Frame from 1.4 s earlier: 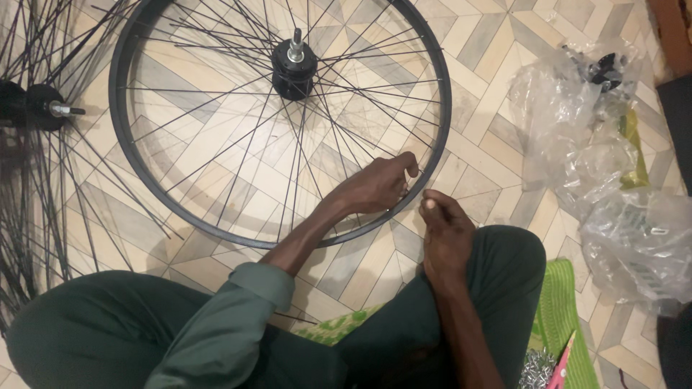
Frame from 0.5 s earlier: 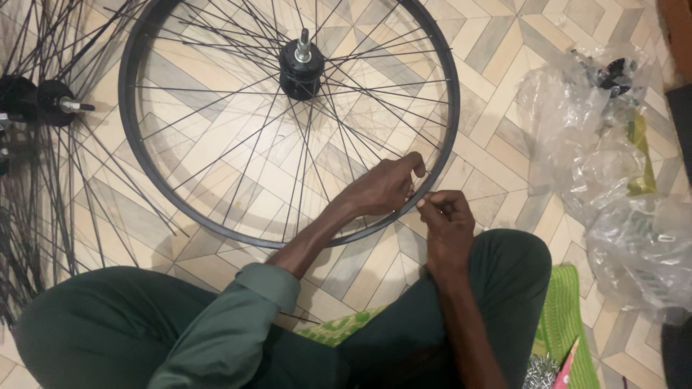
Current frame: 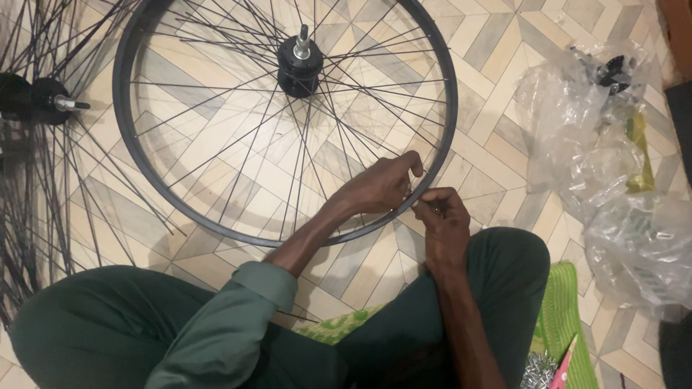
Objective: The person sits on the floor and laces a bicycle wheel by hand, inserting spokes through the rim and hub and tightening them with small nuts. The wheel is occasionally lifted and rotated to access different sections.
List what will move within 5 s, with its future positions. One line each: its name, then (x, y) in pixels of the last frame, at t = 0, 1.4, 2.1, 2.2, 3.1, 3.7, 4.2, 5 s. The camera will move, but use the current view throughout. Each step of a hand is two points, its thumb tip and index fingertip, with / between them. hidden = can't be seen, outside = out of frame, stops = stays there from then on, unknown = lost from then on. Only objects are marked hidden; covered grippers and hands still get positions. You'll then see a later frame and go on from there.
left hand: (410, 194)/(414, 173) (397, 193)/(409, 175) (408, 203)/(413, 174) (413, 190)/(416, 170) (401, 204)/(418, 158) (403, 208)/(417, 158) (402, 195)/(413, 166) (404, 195)/(394, 192)
right hand: (415, 205)/(426, 198) (412, 206)/(412, 200) (409, 204)/(416, 197) (407, 206)/(414, 198) (403, 205)/(411, 200) (403, 206)/(410, 201) (404, 204)/(409, 198) (435, 199)/(432, 190)

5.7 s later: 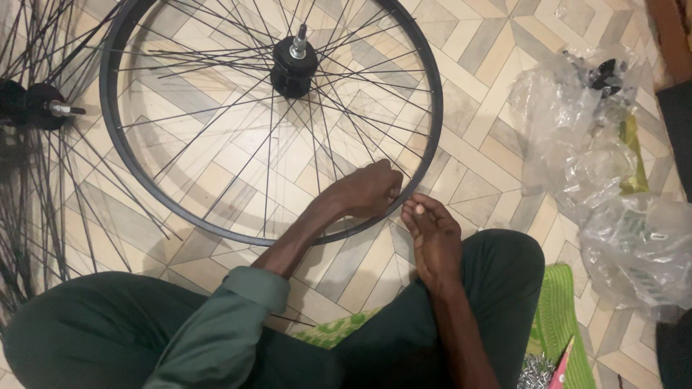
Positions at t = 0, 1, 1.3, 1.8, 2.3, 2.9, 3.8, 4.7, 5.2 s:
left hand: (387, 201)/(390, 196) (396, 199)/(391, 191) (393, 200)/(387, 193) (395, 197)/(389, 192) (394, 197)/(398, 191) (392, 199)/(402, 173) (406, 197)/(411, 169) (402, 187)/(410, 170) (399, 193)/(410, 167)
right hand: (418, 207)/(413, 198) (402, 207)/(408, 203) (399, 210)/(406, 204) (401, 209)/(409, 205) (400, 208)/(406, 199) (395, 210)/(402, 202) (400, 208)/(407, 197) (401, 212)/(404, 196) (398, 205)/(402, 197)

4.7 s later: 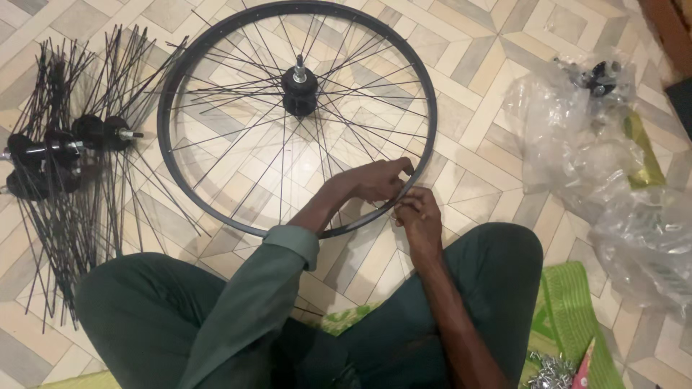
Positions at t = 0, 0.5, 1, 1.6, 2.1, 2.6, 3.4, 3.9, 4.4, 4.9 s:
left hand: (400, 186)/(408, 172) (398, 193)/(409, 170) (399, 186)/(407, 172) (394, 188)/(407, 172) (401, 184)/(414, 160) (339, 138)/(343, 108) (295, 115)/(292, 105) (301, 118)/(317, 127) (344, 140)/(366, 145) (374, 167)/(342, 159)
right hand: (399, 209)/(403, 195) (397, 203)/(401, 197) (397, 204)/(400, 199) (397, 202)/(400, 197) (405, 197)/(409, 192) (409, 200)/(414, 194) (419, 191)/(419, 187) (430, 174)/(431, 161) (427, 185)/(429, 166) (423, 183)/(427, 167)

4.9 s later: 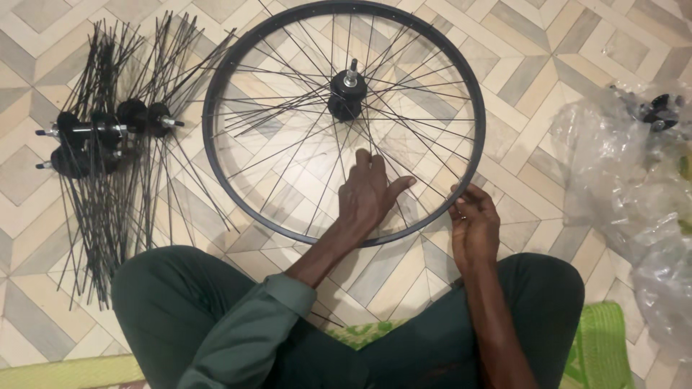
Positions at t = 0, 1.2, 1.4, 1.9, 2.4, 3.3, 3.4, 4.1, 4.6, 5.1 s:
left hand: (414, 182)/(381, 170) (310, 93)/(325, 71) (364, 114)/(383, 88) (394, 144)/(376, 113) (358, 182)/(346, 140) (387, 160)/(382, 139) (405, 175)/(389, 147) (421, 206)/(431, 175) (422, 210)/(420, 211) (426, 205)/(422, 206)
right hand: (461, 203)/(467, 187) (460, 199)/(468, 185) (461, 198)/(469, 185) (491, 192)/(468, 186) (488, 191)/(466, 188) (473, 192)/(464, 186) (472, 192)/(466, 187) (470, 191)/(465, 184) (470, 209)/(467, 197) (471, 225)/(464, 217)

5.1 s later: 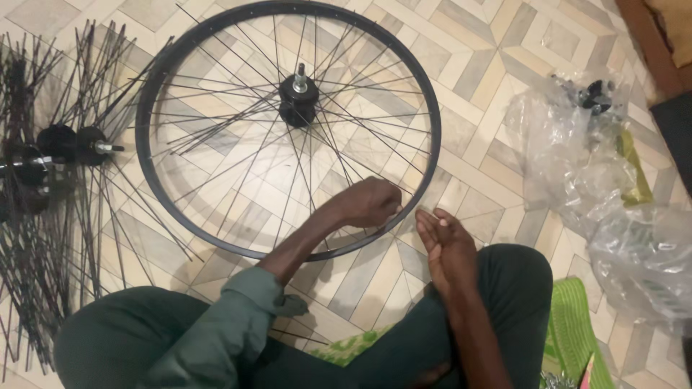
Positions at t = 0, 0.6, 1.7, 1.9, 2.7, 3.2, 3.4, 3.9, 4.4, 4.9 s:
left hand: (397, 208)/(393, 209) (399, 205)/(402, 203) (394, 205)/(397, 202) (395, 207)/(396, 201) (403, 216)/(404, 194) (400, 219)/(408, 186) stops
right hand: (442, 222)/(435, 214) (422, 218)/(419, 213) (403, 220)/(408, 218) (404, 221)/(411, 217) (399, 226)/(407, 214) (407, 225)/(410, 216) (419, 224)/(415, 219) (402, 232)/(406, 223) (398, 225)/(402, 220) (398, 224)/(401, 220)

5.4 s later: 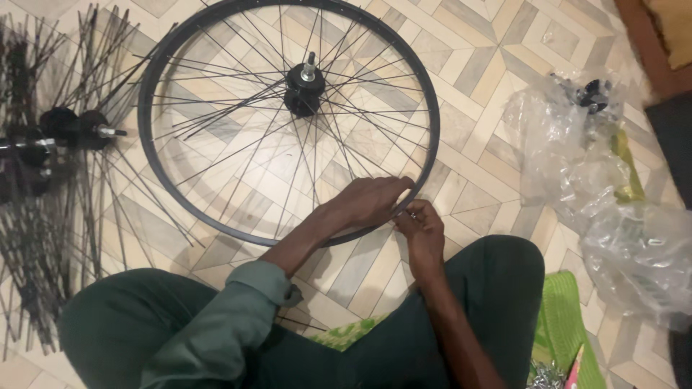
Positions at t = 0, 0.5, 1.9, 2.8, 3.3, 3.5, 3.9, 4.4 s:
left hand: (400, 209)/(408, 187) (400, 217)/(397, 200) (395, 204)/(397, 192) (390, 206)/(391, 198) (391, 209)/(390, 200) (392, 209)/(396, 196) stops
right hand: (399, 214)/(401, 208) (425, 220)/(423, 208) (398, 217)/(404, 211) (394, 218)/(401, 215) (394, 219)/(402, 213) (393, 217)/(400, 211) (390, 219)/(392, 215) (389, 222)/(395, 216)

